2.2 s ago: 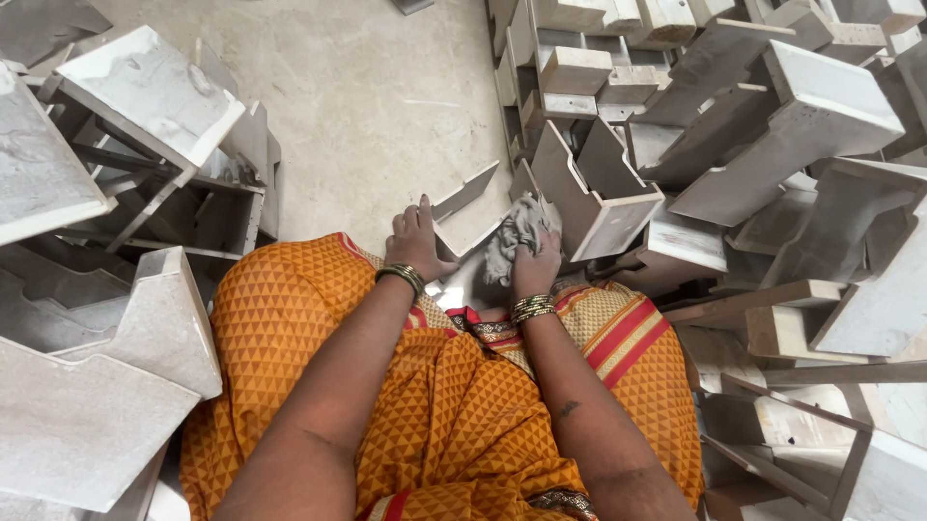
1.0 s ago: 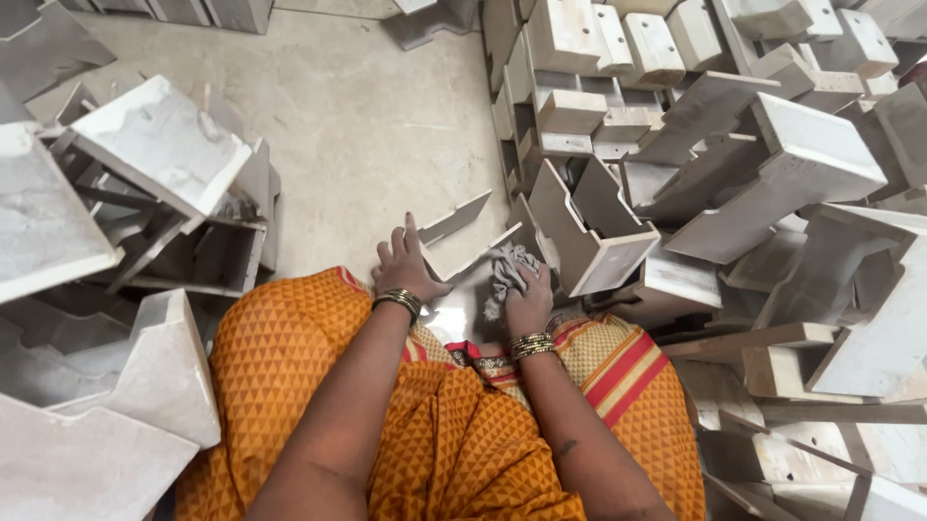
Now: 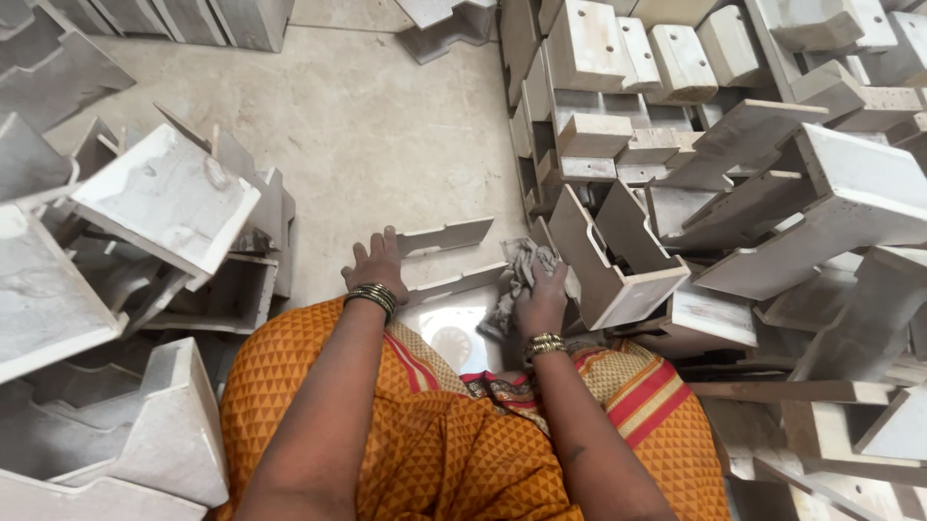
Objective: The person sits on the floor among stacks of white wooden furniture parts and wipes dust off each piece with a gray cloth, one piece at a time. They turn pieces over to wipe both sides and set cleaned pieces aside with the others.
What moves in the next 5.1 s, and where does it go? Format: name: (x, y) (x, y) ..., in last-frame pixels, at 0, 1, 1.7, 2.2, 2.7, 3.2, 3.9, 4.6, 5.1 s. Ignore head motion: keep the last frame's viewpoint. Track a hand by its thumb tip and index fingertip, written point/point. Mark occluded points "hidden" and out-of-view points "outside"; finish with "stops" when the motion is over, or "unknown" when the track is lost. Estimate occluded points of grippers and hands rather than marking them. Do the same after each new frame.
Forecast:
white U-shaped wooden piece: (443, 263) (482, 254) (483, 255) (474, 263) (487, 265) (471, 273) (463, 271) (459, 270) (456, 258)
gray cloth: (521, 275) (439, 252) (476, 312) (513, 258) (456, 242) (514, 241) (481, 279) (529, 265) (540, 275)
left hand: (408, 302)/(391, 223) (440, 299)/(424, 252) (449, 302)/(425, 228) (460, 280)/(426, 232) (457, 274)/(435, 243) (438, 271)/(424, 244) (422, 249)/(423, 237) (436, 239)/(409, 223) (456, 279)/(467, 271)
right hand: (526, 289)/(532, 257) (464, 263)/(454, 236) (496, 316)/(485, 301) (519, 266)/(519, 241) (469, 269)/(466, 254) (527, 244)/(524, 218) (489, 292)/(482, 276) (517, 281)/(534, 269) (553, 284)/(565, 247)

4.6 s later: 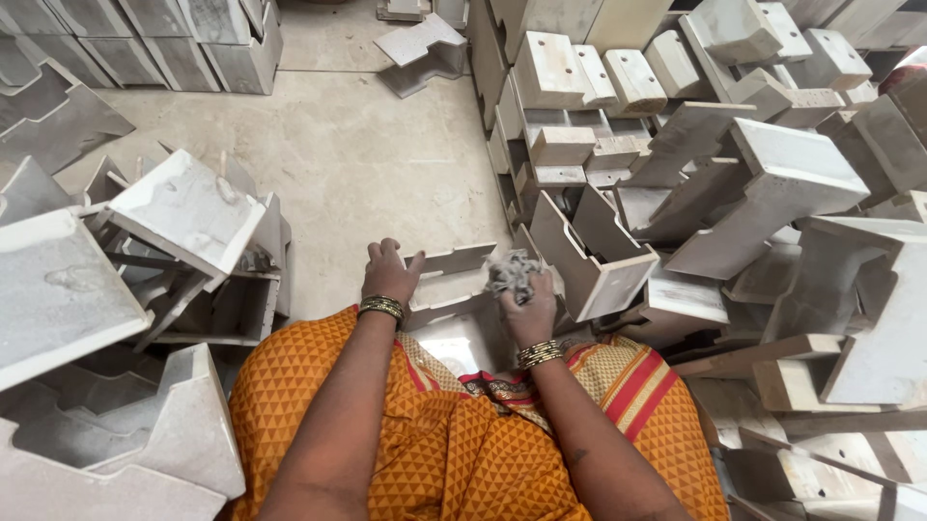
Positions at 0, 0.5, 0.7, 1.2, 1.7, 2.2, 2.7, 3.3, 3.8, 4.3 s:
white U-shaped wooden piece: (449, 284) (446, 273) (426, 271) (403, 266) (412, 249) (459, 299) (467, 289) (483, 290) (484, 288) (478, 284)
gray cloth: (516, 275) (526, 280) (531, 280) (514, 294) (519, 288) (526, 285) (471, 299) (484, 299) (485, 300) (469, 341)
left hand: (426, 256)/(399, 243) (447, 293)/(457, 286) (414, 270)/(416, 255) (435, 330)/(427, 313) (425, 257)/(410, 255) (436, 258)/(426, 253) (453, 264)/(444, 232) (465, 274)/(458, 246) (461, 275)/(459, 248) (454, 269)/(453, 244)
right hand: (505, 291)/(520, 279) (539, 288)/(547, 253) (544, 284)/(549, 253) (524, 295)/(528, 268) (529, 288)/(538, 266) (536, 290)/(542, 260) (479, 333)/(469, 315) (439, 315)/(448, 289) (437, 311)/(447, 296) (460, 362)/(466, 349)

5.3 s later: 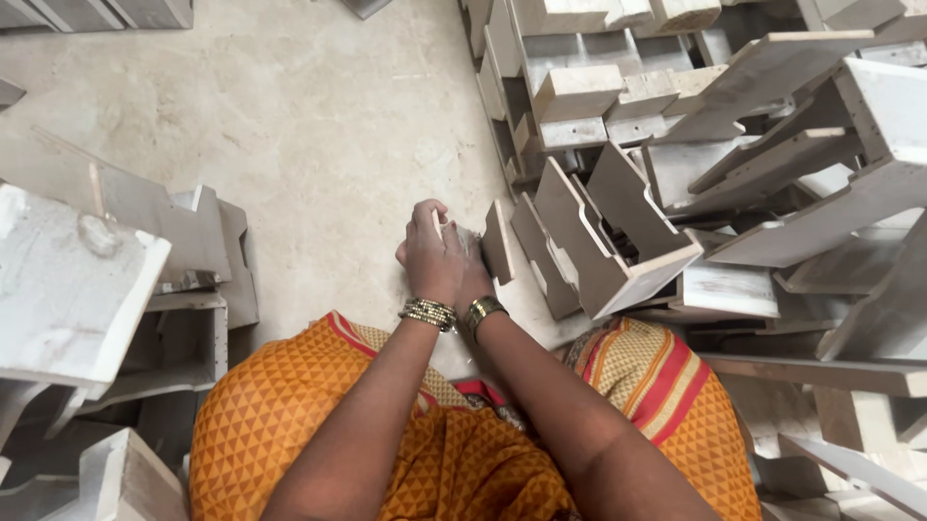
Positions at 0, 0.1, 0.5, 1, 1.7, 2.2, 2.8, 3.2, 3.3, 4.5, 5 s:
white U-shaped wooden piece: (475, 249) (477, 247) (465, 257) (466, 262) (461, 270) (474, 271) (463, 263) (457, 225) (449, 223) (456, 242) (460, 262)
gray cloth: (468, 246) (473, 257) (445, 317) (434, 269) (440, 280) (451, 270) (445, 324) (470, 286) (498, 262) (443, 265) (441, 269)
left hand: (453, 227)/(442, 209) (453, 221)/(443, 207) (440, 201)/(434, 195) (413, 213)/(420, 198) (419, 224)/(430, 209) (439, 233)/(444, 210) (435, 229)/(437, 214) (445, 230)/(432, 227) (459, 240)/(447, 238) (427, 222)/(417, 188) (430, 232)/(429, 207)
right hand: (430, 265)/(437, 230) (438, 279)/(441, 250) (455, 325)/(450, 312) (441, 288)/(435, 248) (438, 304)/(445, 276) (447, 273)/(442, 243) (446, 297)/(443, 281) (490, 266)/(482, 257) (509, 254)/(504, 242) (457, 272)/(445, 241) (426, 269)/(427, 253)

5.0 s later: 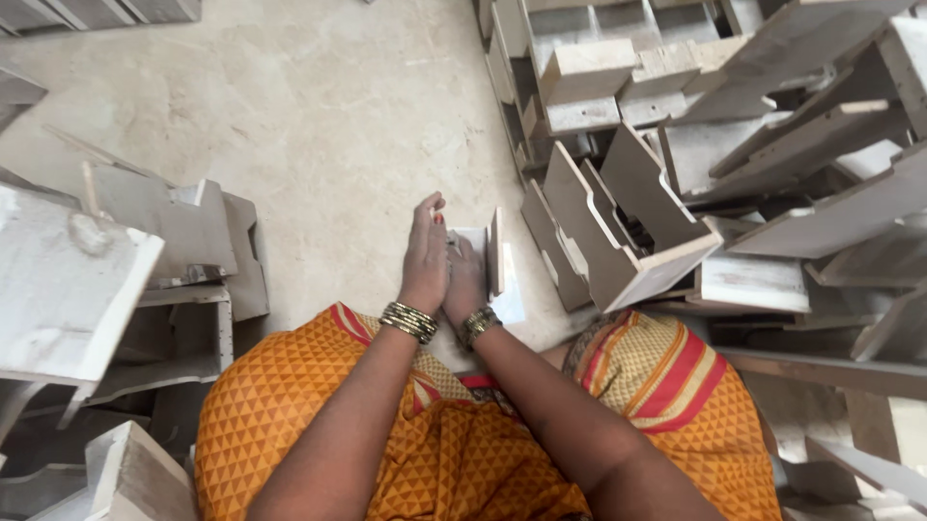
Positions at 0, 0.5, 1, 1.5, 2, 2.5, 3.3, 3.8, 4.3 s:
white U-shaped wooden piece: (471, 250) (461, 247) (460, 243) (438, 228) (430, 226) (428, 235) (428, 228) (427, 233) (419, 256)
gray cloth: (453, 258) (446, 280) (451, 293) (499, 250) (475, 260) (456, 273) (460, 276) (486, 271) (518, 241)
left hand: (438, 220)/(438, 195) (430, 214)/(434, 194) (438, 205)/(430, 187) (419, 215)/(409, 219) (453, 228)/(441, 225) (435, 224)/(428, 228) (446, 216)/(431, 229) (447, 222)/(426, 216) (460, 232)/(441, 201)
right hand: (438, 258)/(440, 241) (438, 289)/(440, 278) (464, 283)/(459, 273) (515, 235)/(511, 224) (476, 254)/(475, 246) (467, 269)/(466, 252) (471, 269)/(477, 243) (496, 242)/(501, 245) (526, 223)/(535, 208)

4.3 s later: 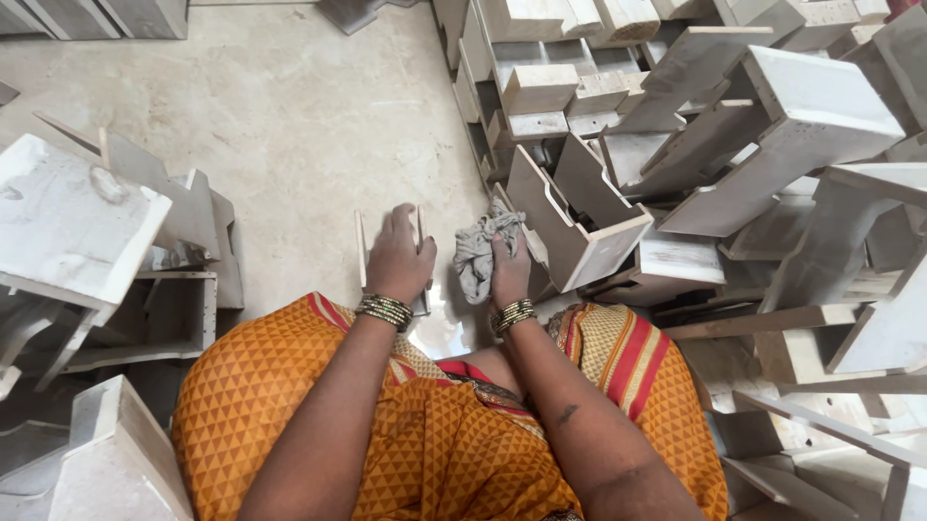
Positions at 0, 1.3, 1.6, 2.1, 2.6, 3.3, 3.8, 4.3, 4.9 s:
white U-shaped wooden piece: (391, 260) (376, 263) (367, 259) (451, 241) (449, 233) (442, 229) (438, 237) (428, 239) (423, 232)
gray cloth: (482, 250) (415, 363) (429, 328) (484, 263) (488, 237) (460, 245) (457, 242) (483, 245) (476, 271)
left hand: (430, 238)/(413, 210) (443, 225)/(443, 206) (430, 202)/(426, 187) (429, 197)/(403, 163) (439, 209)/(425, 180) (437, 214)/(417, 191) (427, 213)/(414, 189) (423, 219)/(398, 200) (419, 212)/(395, 199)
right hand: (490, 233)/(497, 221) (380, 313)/(380, 294) (415, 286)/(420, 275) (492, 228)/(498, 222) (501, 219)/(505, 211) (454, 239)/(457, 224) (457, 261)/(456, 239) (492, 242)/(492, 229) (489, 252)/(483, 232)

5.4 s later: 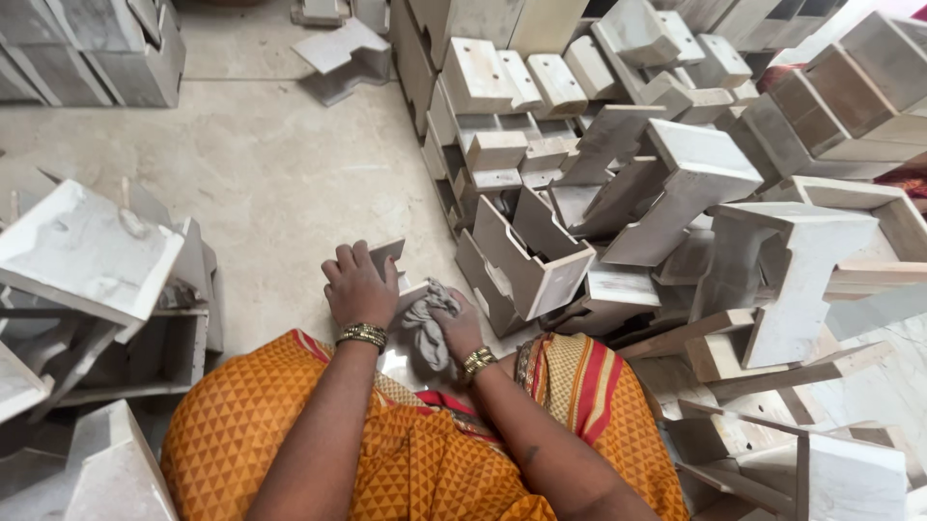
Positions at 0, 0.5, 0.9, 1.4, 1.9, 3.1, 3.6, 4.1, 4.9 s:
white U-shaped wooden piece: (391, 281) (384, 278) (412, 286) (441, 308) (415, 316) (401, 266) (403, 273) (412, 267) (383, 280)
gray cloth: (429, 318) (463, 318) (487, 313) (479, 357) (468, 317) (401, 286) (388, 223) (423, 300) (436, 364)
left hand: (392, 264)/(364, 248) (406, 296)/(400, 276) (367, 254)/(368, 241) (390, 263)/(372, 269) (386, 237)/(405, 247) (361, 219)/(359, 226) (367, 226)/(365, 231) (376, 226)/(370, 233) (394, 330)/(387, 248)
right hand: (426, 303)/(429, 287) (466, 299)/(465, 289) (482, 292)/(476, 284) (470, 302)/(460, 291) (465, 297)/(461, 288) (408, 313)/(394, 284) (388, 238)/(387, 223) (438, 317)/(423, 299) (430, 339)/(429, 343)

